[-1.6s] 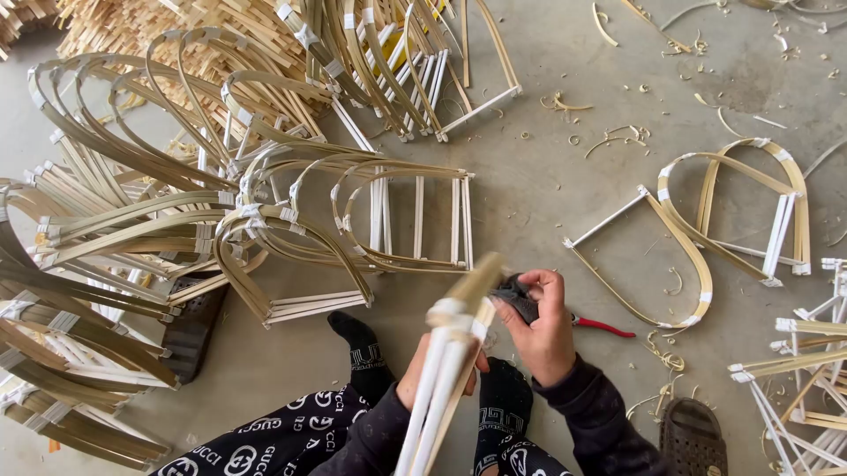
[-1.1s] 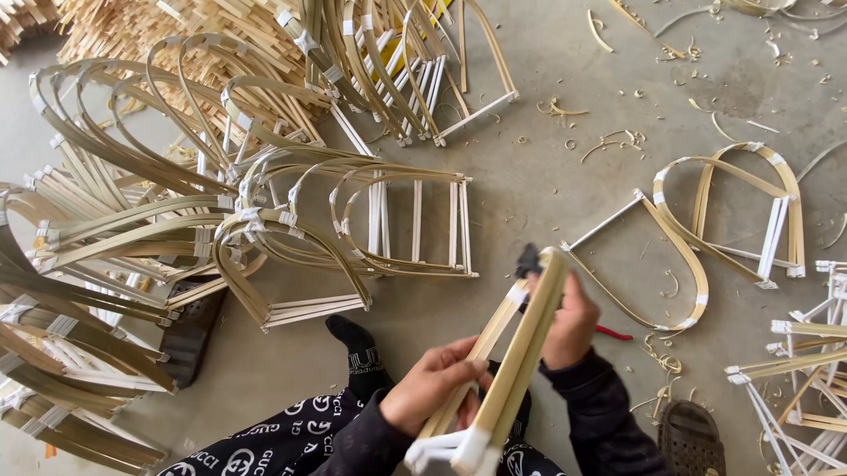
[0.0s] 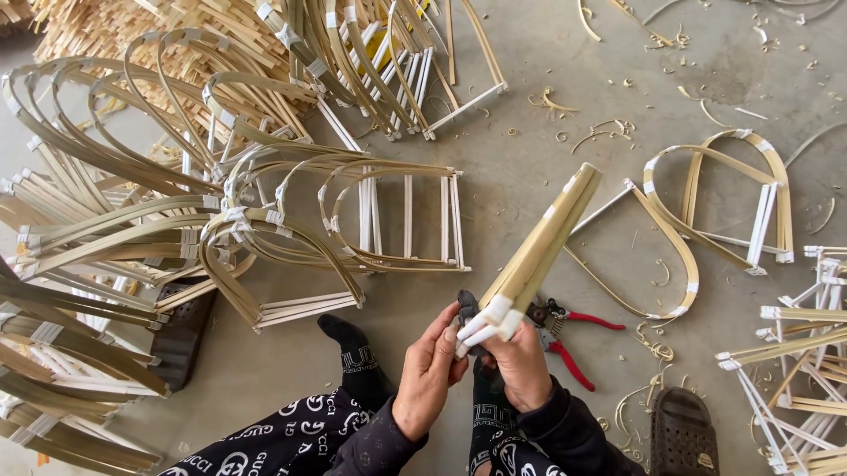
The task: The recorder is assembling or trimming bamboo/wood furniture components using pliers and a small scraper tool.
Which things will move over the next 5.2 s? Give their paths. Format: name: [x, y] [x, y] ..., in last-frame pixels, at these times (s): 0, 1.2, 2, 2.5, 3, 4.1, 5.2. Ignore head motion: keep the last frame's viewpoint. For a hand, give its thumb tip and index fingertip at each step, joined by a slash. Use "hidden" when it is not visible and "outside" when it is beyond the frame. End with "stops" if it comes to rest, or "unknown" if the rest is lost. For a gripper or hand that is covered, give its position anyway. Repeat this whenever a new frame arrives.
U-shaped bamboo frame with white crossbar: [529, 264] [504, 267] [448, 319] [407, 388] [476, 415] [447, 426] [479, 307]
dark grey sanding cloth: [466, 309] [482, 373] [491, 394] stops
red-handled pruning shears: [562, 333] [562, 333] [562, 333] [549, 337] [500, 361] [487, 367] [525, 324]
left hand: [452, 331]/[460, 304] [484, 333]/[496, 325] [381, 281]/[367, 244] [422, 326]/[441, 302] [462, 362]/[478, 358] [451, 375]/[471, 362] [402, 276]/[408, 263]
right hand: [478, 327]/[476, 327] [484, 361]/[476, 362] [544, 332]/[524, 307] [549, 357]/[561, 319] [519, 387]/[509, 330] [487, 414]/[488, 329] [548, 334]/[522, 328]

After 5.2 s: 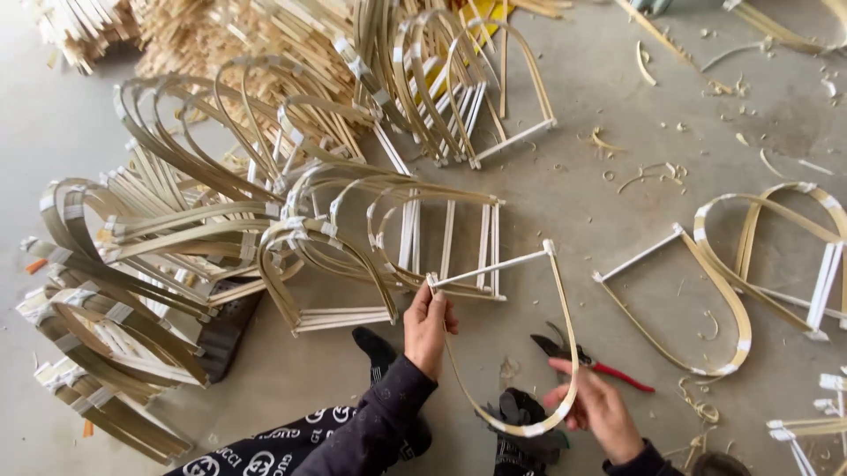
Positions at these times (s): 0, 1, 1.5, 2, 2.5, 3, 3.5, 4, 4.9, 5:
U-shaped bamboo frame with white crossbar: [510, 337] [732, 260] stops
U-shaped bamboo frame with white crossbar: [441, 243] [550, 225] [601, 304] [515, 304] [451, 368] [442, 368] [526, 388] [560, 393] [542, 385] [556, 384]
dark grey sanding cloth: [527, 430] [527, 430] [527, 430] [527, 430] [527, 430] [527, 430] [535, 374] [501, 310] [538, 332] [520, 323]
left hand: [442, 295]/[449, 283] [482, 306]/[488, 279] [504, 383]/[514, 368] [437, 280]/[436, 240] [450, 284]/[459, 263] [456, 301]/[467, 279] [458, 300]/[471, 278] [477, 301]/[493, 273] [469, 289]/[484, 259] [468, 283]/[483, 254]
right hand: [584, 372]/[556, 363] [573, 334]/[563, 307] [596, 321]/[585, 303] [574, 388]/[581, 369] [495, 474]/[479, 446] [535, 396]/[536, 374] [528, 399]/[536, 372] [498, 319]/[513, 302] [577, 357]/[558, 340] [536, 350]/[545, 309]

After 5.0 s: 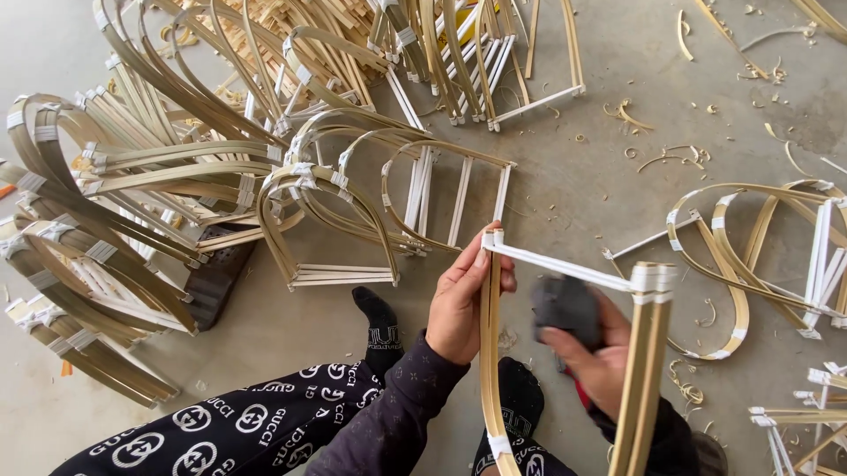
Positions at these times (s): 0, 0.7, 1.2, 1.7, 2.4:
U-shaped bamboo frame with white crossbar: [569, 370] [588, 375] [574, 376] [566, 379] [488, 326]
dark grey sanding cloth: [566, 312] [512, 323] [514, 348] [514, 328] [572, 366]
left hand: [482, 257]/[499, 225] [482, 268]/[497, 234] [482, 274]/[497, 242] [480, 277]/[499, 247] [412, 289]/[407, 238]
right hand: [549, 333]/[562, 290] [508, 333]/[516, 313] [518, 359]/[523, 335] [506, 338]/[520, 318] [569, 378]/[555, 362]

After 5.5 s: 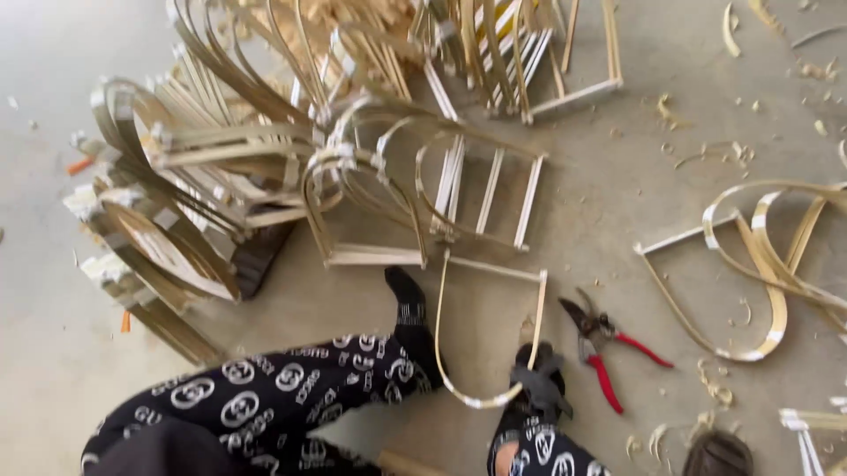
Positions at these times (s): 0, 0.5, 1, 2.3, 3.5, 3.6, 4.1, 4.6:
U-shaped bamboo frame with white crossbar: [490, 331] [490, 331] [490, 331] [627, 340] [561, 273] [567, 262] [561, 303] [560, 246]
dark grey sanding cloth: [540, 386] [540, 386] [540, 386] [530, 336] [503, 298] [524, 283] [623, 222] [608, 297]

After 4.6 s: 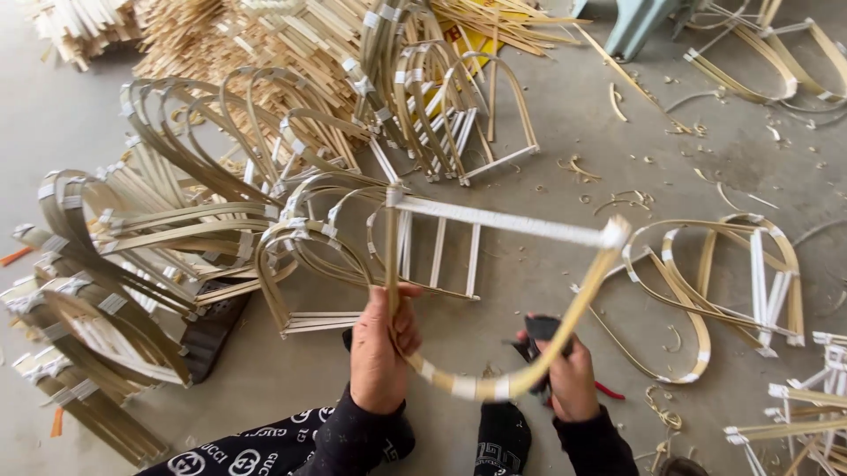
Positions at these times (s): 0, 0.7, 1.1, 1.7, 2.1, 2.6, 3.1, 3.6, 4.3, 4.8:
U-shaped bamboo frame with white crossbar: [496, 294] [532, 295] [521, 295] [550, 324] [549, 337] [528, 302] [549, 305] [537, 290] [501, 336] [464, 381]
dark grey sanding cloth: [545, 336] [485, 313] [474, 312] [465, 345] [467, 347] [473, 318] [503, 321] [493, 304] [506, 409] [506, 409]
left hand: [383, 294]/[415, 301] [452, 394]/[457, 392] [441, 390]/[448, 388] [431, 394]/[440, 389] [427, 395]/[436, 391] [420, 389]/[430, 387] [467, 385]/[463, 389] [452, 371]/[454, 385] [429, 346]/[442, 346] [438, 301]/[447, 281]
right hand: [534, 339]/[530, 317] [474, 332]/[477, 308] [472, 334]/[469, 323] [453, 344]/[444, 350] [451, 342]/[447, 352] [477, 334]/[485, 319] [482, 319]/[490, 305] [499, 321]/[506, 317] [559, 329]/[549, 314] [549, 404]/[547, 385]

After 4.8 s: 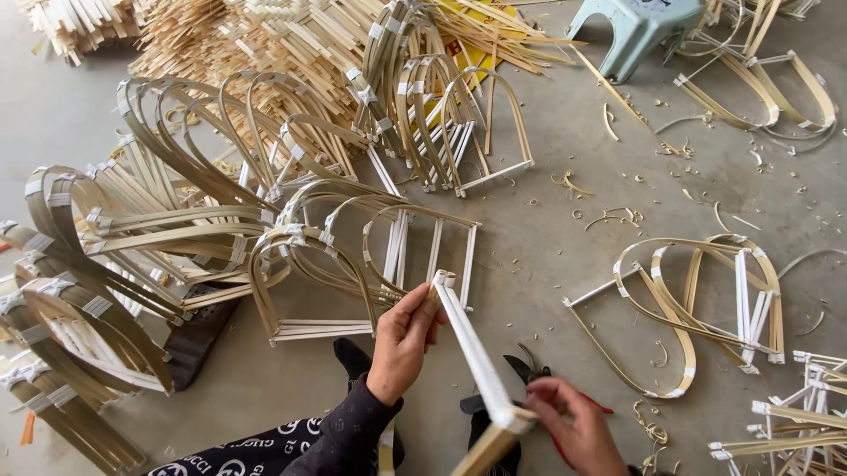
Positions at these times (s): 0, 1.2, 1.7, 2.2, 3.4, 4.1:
U-shaped bamboo frame with white crossbar: [457, 383] [670, 242] stops
U-shaped bamboo frame with white crossbar: [420, 257] [452, 256] [500, 347] [425, 311] [595, 386] [521, 376]
dark grey sanding cloth: [479, 407] [479, 407] [479, 407] [498, 399] [498, 359] [555, 306]
left hand: [431, 304]/[440, 285] [454, 308]/[456, 297] [451, 367]/[467, 350] [444, 373]/[448, 364] [471, 391]/[490, 368] [457, 423]/[480, 401]
right hand: [538, 407]/[535, 389] [548, 362]/[539, 346] [519, 331]/[504, 323] [500, 414]/[502, 392] [490, 363]/[486, 343] [541, 316]/[533, 302]

